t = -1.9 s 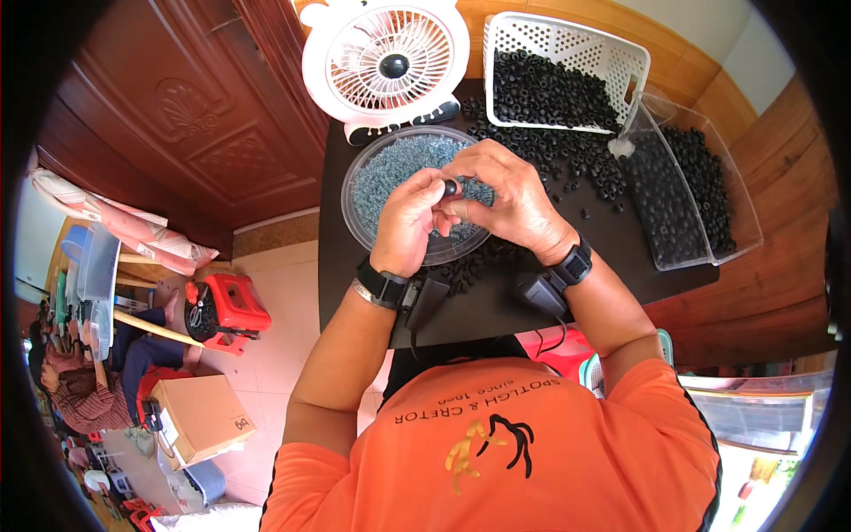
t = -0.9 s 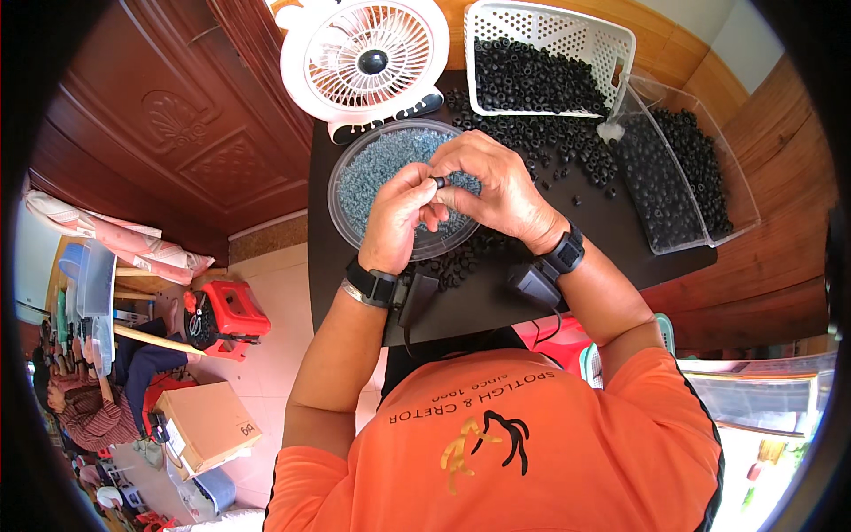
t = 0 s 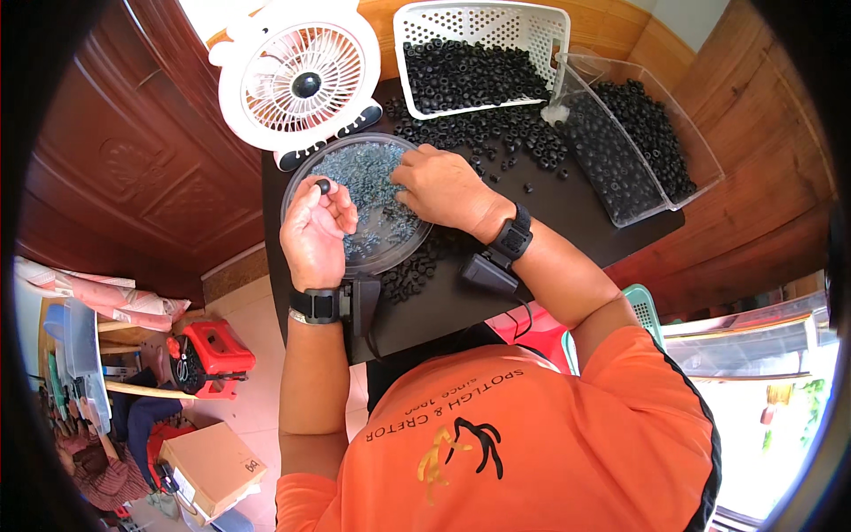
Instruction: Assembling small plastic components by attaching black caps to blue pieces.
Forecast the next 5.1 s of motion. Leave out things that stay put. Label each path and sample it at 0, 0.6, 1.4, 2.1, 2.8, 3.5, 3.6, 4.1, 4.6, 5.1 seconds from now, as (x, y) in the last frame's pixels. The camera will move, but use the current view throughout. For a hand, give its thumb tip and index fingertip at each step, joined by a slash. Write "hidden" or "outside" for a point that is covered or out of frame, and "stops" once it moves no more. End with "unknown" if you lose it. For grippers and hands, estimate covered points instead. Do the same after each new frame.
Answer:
small black plastic cap: (323, 186) (331, 188) (327, 180) (339, 181) (344, 185) (352, 184) (354, 185) (362, 187) (367, 188) (321, 178)
left hand: (311, 188)/(328, 189) (322, 189)/(338, 190) (318, 182)/(333, 183) (330, 183)/(345, 184) (333, 187)/(355, 187) (340, 185)/(358, 184) (341, 187)/(359, 186) (351, 186)/(370, 191) (359, 187)/(376, 191) (312, 183)/(330, 178)
right hand: (406, 194)/(406, 186) (406, 175)/(407, 172) (403, 181)/(401, 167) (391, 166)/(395, 159) (364, 178)/(360, 182) (370, 171)/(367, 175) (368, 176)/(365, 179) (370, 169)/(372, 169) (371, 180)/(370, 173) (392, 208)/(391, 199)

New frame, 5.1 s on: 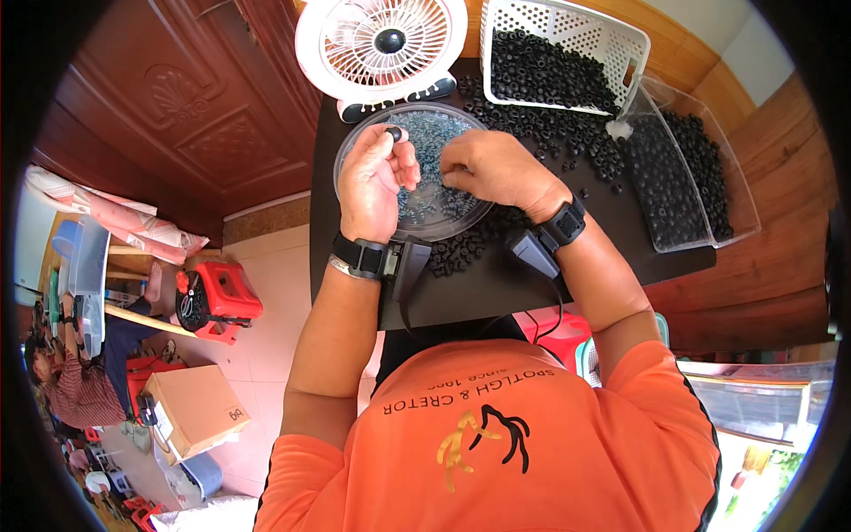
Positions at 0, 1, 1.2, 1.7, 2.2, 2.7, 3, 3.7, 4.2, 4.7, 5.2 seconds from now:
small black plastic cap: (394, 133) (434, 148) stops
left hand: (383, 136)/(402, 135) (427, 148)/(439, 152) (420, 145)/(435, 149) (424, 147)/(439, 153) (425, 147)/(439, 154) (412, 150)/(432, 147) (417, 147)/(434, 144) (425, 153)/(439, 154) (414, 150)/(432, 149) (413, 148)/(432, 149) (414, 151)/(437, 161)
right hand: (454, 181)/(454, 172) (447, 126)/(437, 122) (443, 131)/(428, 127) (447, 132)/(436, 129) (439, 141)/(432, 136) (427, 169)/(428, 139) (438, 153)/(433, 129) (440, 152)/(431, 139) (428, 171)/(427, 141) (430, 171)/(429, 139) (432, 168)/(433, 138)

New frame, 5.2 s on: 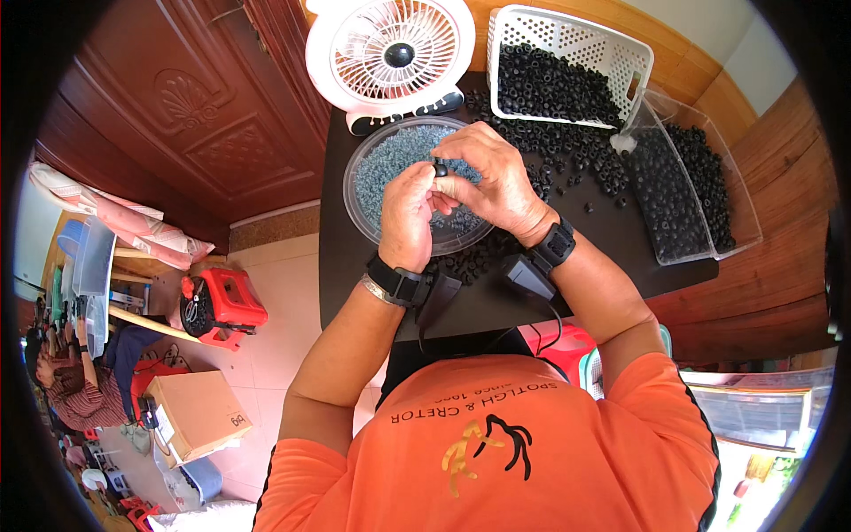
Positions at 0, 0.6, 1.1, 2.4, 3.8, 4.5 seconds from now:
small black plastic cap: (440, 168) (441, 164) (443, 162) (449, 183) (444, 171) (430, 173)
right hand: (441, 184)/(443, 154) (443, 183)/(443, 150) (442, 184)/(440, 147) (452, 171)/(469, 171) (448, 183)/(448, 157) (430, 186)/(436, 162)

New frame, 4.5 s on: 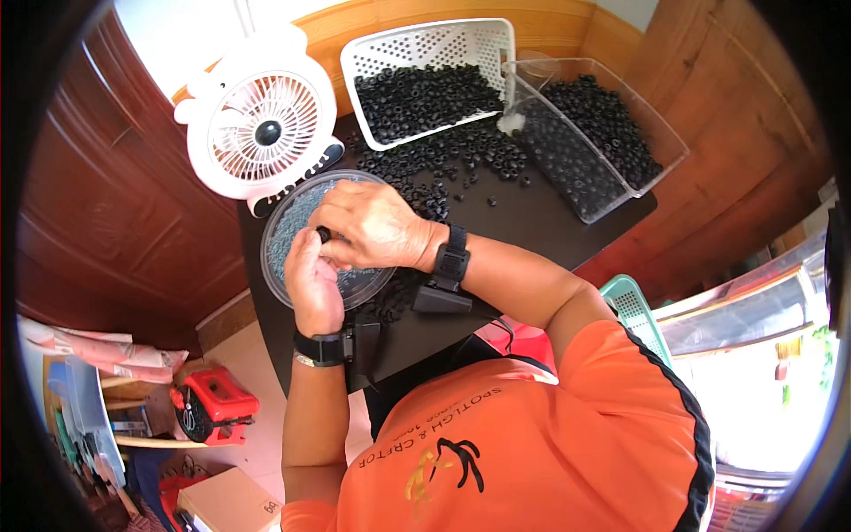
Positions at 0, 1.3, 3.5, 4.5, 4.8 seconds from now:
right hand: (327, 246)/(323, 223) (594, 62)/(614, 39) unknown

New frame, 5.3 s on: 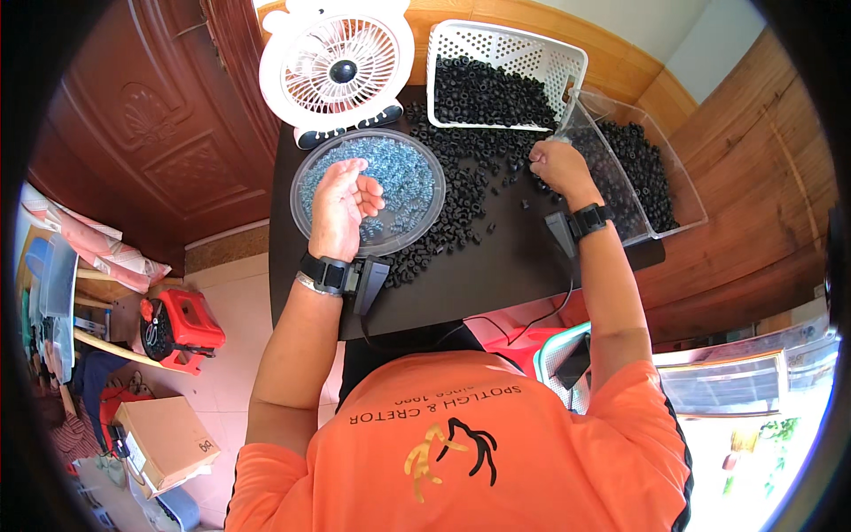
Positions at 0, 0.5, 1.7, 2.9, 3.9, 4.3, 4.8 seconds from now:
small black plastic cap: hidden hidden (384, 174) (354, 164) (357, 169) (381, 178) (370, 174)
left hand: (352, 164)/(366, 166) (358, 167)/(377, 170) (369, 172)/(390, 176) (340, 164)/(357, 168) (347, 169)/(358, 173) (374, 177)/(383, 176) (365, 174)/(375, 177)
right hand: (536, 163)/(537, 157) (501, 154)/(502, 145) (382, 184)/(387, 168) (393, 214)/(397, 204) (397, 169)/(393, 163) (396, 175)/(389, 168) (398, 165)/(392, 159)

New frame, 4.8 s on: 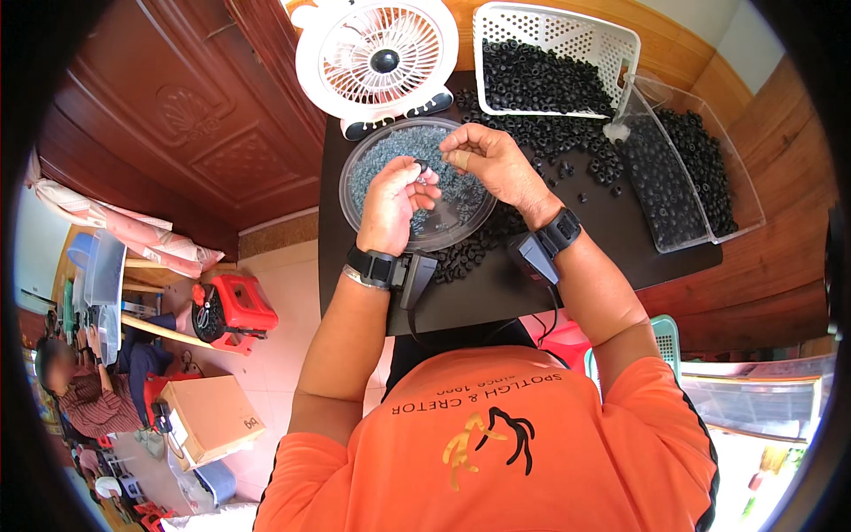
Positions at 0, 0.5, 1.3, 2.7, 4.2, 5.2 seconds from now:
small black plastic cap: (420, 166) (436, 169) (445, 177) (431, 169) (423, 167) (453, 185)
left hand: (414, 167)/(425, 170) (430, 169)/(441, 170) (441, 178)/(452, 178) (427, 168)/(435, 174) (412, 166)/(427, 173) (445, 183)/(455, 188)
right hand: (449, 157)/(443, 150) (445, 160)/(440, 154) (443, 158)/(452, 185) (441, 178)/(432, 168) (448, 151)/(441, 157) (449, 168)/(456, 192)

